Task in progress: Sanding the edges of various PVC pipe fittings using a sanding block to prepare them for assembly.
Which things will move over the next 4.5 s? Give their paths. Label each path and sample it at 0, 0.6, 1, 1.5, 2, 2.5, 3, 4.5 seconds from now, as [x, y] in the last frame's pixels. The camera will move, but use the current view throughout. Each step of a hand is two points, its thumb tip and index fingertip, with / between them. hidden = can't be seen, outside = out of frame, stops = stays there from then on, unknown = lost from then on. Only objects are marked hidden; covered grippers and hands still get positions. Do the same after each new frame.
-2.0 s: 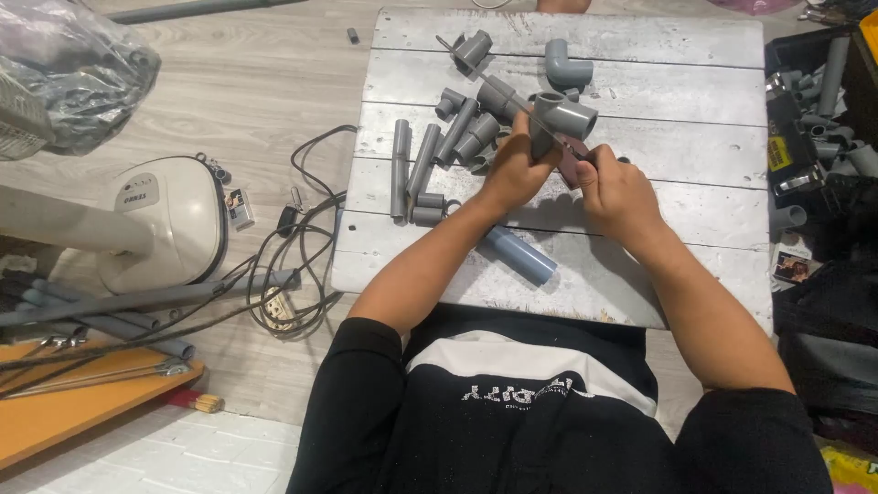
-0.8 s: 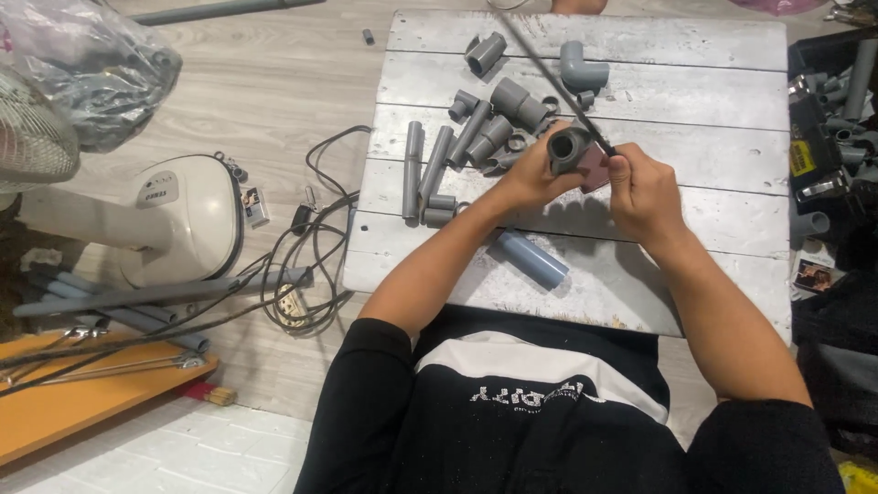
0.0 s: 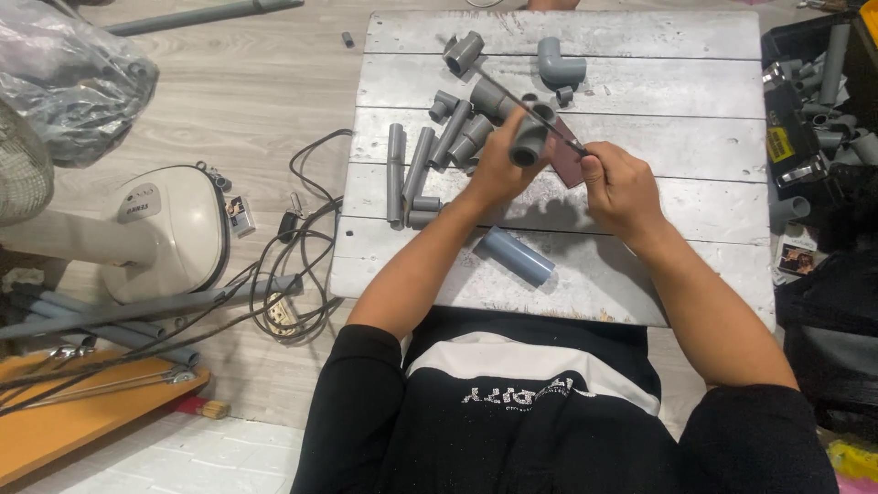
grey PVC tee fitting assembly: [531, 134] [527, 139] [541, 145] [502, 99] [524, 100] [549, 123] [550, 121] [564, 128]
hacksaw blade with black handle: [528, 110] [513, 114] [519, 109] [524, 81] [505, 111] stops
left hand: [559, 144]/[547, 110] [556, 146]/[547, 128] [569, 167]/[555, 125] [519, 119]/[535, 105] [549, 132]/[555, 128] [565, 152]/[551, 109] [561, 133]/[551, 108] [575, 169]/[558, 106]
right hand: [585, 155]/[579, 162] [584, 154]/[583, 165] [586, 157]/[581, 169] [590, 142]/[592, 148] [576, 153]/[585, 148] stops

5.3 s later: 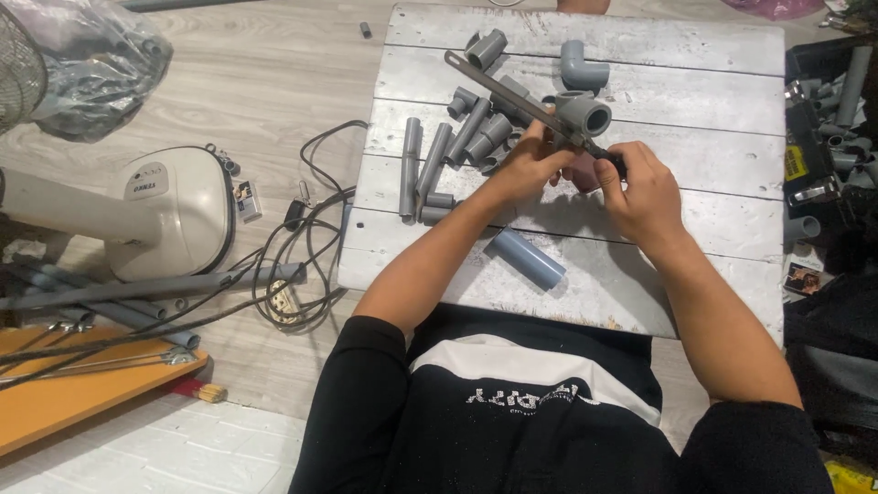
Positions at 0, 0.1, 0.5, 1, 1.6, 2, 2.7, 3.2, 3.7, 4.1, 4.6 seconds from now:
grey PVC tee fitting assembly: [576, 119] [575, 124] [567, 124] [567, 121] [567, 121] [568, 122] [574, 129] [569, 123] [552, 103] [552, 103] [561, 111]
left hand: [572, 155]/[571, 112] [573, 151]/[570, 110] [575, 151]/[570, 107] [569, 148]/[564, 105] [569, 150]/[566, 115] [569, 150]/[565, 116] [573, 153]/[570, 117] [573, 151]/[569, 117] [560, 136]/[554, 130] [560, 136]/[557, 134] [567, 144]/[561, 130]

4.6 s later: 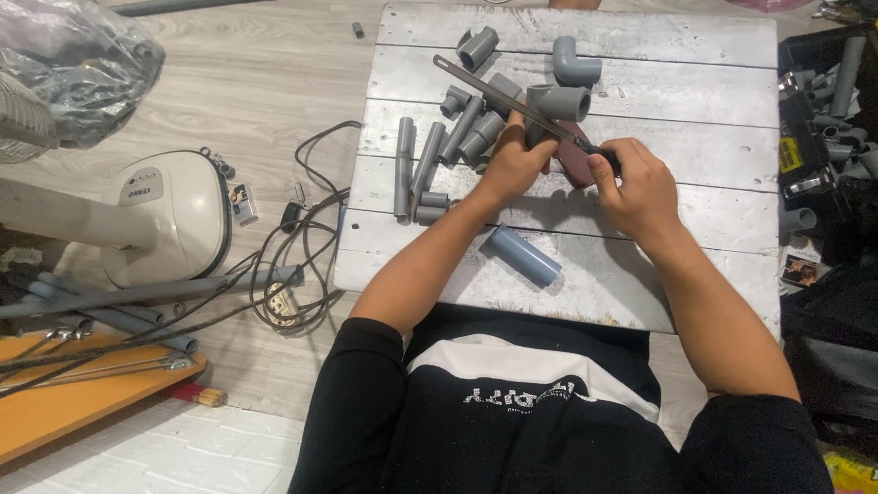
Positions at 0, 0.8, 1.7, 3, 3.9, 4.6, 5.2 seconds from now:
left hand: [560, 140]/[554, 126] [563, 148]/[553, 113] [564, 147]/[552, 107] [562, 150]/[552, 112] [560, 146]/[550, 111] [561, 145]/[551, 108] [563, 151]/[548, 104]

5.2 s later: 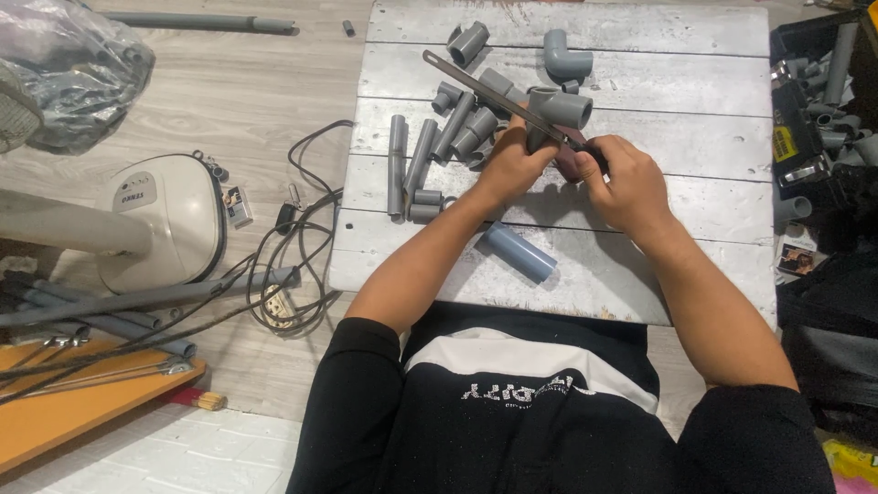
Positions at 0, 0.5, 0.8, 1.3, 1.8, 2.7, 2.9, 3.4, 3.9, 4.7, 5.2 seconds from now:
grey PVC tee fitting assembly: [553, 113] [557, 115] [560, 117] [560, 117] [562, 118] [542, 98] [514, 83] [556, 107] [557, 105] [565, 119] [549, 117]
left hand: [556, 146]/[540, 99] [559, 144]/[549, 110] [563, 145]/[552, 109] [565, 145]/[554, 105] [568, 147]/[553, 104] [550, 136]/[535, 78] [532, 121]/[516, 82] [563, 139]/[557, 108] [560, 139]/[537, 92] [568, 151]/[553, 111] [559, 143]/[541, 102]
right hand: [577, 149]/[588, 156] [577, 150]/[588, 155] [576, 150]/[587, 155] [571, 156]/[588, 152] [577, 151]/[589, 155] [585, 150]/[592, 150] [596, 145]/[602, 145] [582, 153]/[597, 153] [586, 150]/[592, 149] [577, 154]/[582, 156] [559, 162]/[576, 158]

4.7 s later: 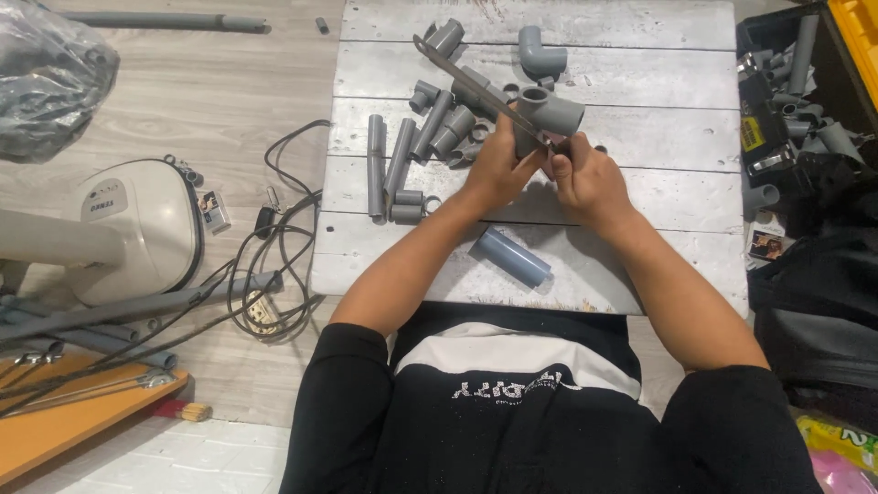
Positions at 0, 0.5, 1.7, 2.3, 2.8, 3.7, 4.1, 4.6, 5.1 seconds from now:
grey PVC tee fitting assembly: [542, 117] [525, 115] [508, 89] [516, 96] [546, 113] [544, 119] [538, 112] stops
hacksaw blade with black handle: [494, 100] [474, 113] [501, 99] [496, 105] [491, 102] [485, 111] [493, 122] [495, 127] [495, 128]
left hand: [546, 149]/[529, 109] [537, 141]/[518, 101] [517, 119]/[494, 71] [528, 128]/[511, 96] [554, 145]/[542, 100] [549, 155]/[551, 113] [537, 144]/[541, 108] [535, 147]/[543, 117] [534, 151]/[543, 125]
right hand: [554, 151]/[560, 153] [537, 160]/[553, 155] [572, 132]/[588, 146] [563, 138]/[582, 150] [554, 143]/[577, 147] [553, 142]/[572, 147] [561, 142]/[590, 140] stops

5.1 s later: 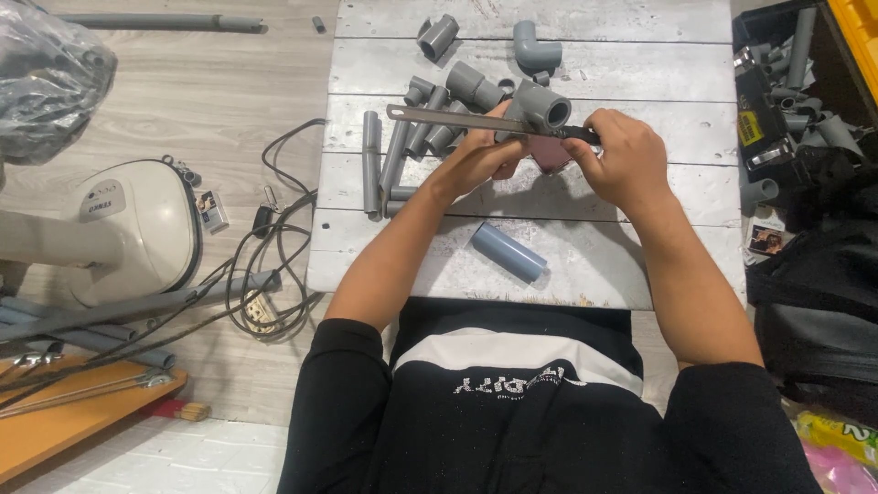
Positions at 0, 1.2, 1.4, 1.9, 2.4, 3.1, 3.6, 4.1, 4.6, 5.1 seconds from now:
grey PVC tee fitting assembly: [531, 110] [475, 73] [480, 73] [507, 96] [488, 76] [510, 89] stops
hacksaw blade with black handle: [491, 123] [773, 34] [839, 13] [507, 79] [549, 60] [575, 48] [549, 57] [511, 68] [530, 83] [485, 97]
left hand: [530, 146]/[539, 119] [487, 109]/[494, 84] [494, 108]/[496, 92] [517, 126]/[509, 101] [494, 112]/[493, 87] [510, 126]/[512, 94] [515, 127]/[518, 95] [520, 127]/[517, 108] [521, 125]/[512, 110] [520, 132]/[515, 113]
right hand: [561, 137]/[591, 136] outside/[849, 56] [752, 57]/[724, 71] [571, 133]/[585, 151] [597, 126]/[595, 157] [604, 110]/[602, 143] [590, 122]/[590, 155] [572, 129]/[584, 162] [584, 128]/[572, 144] [560, 135]/[569, 133]

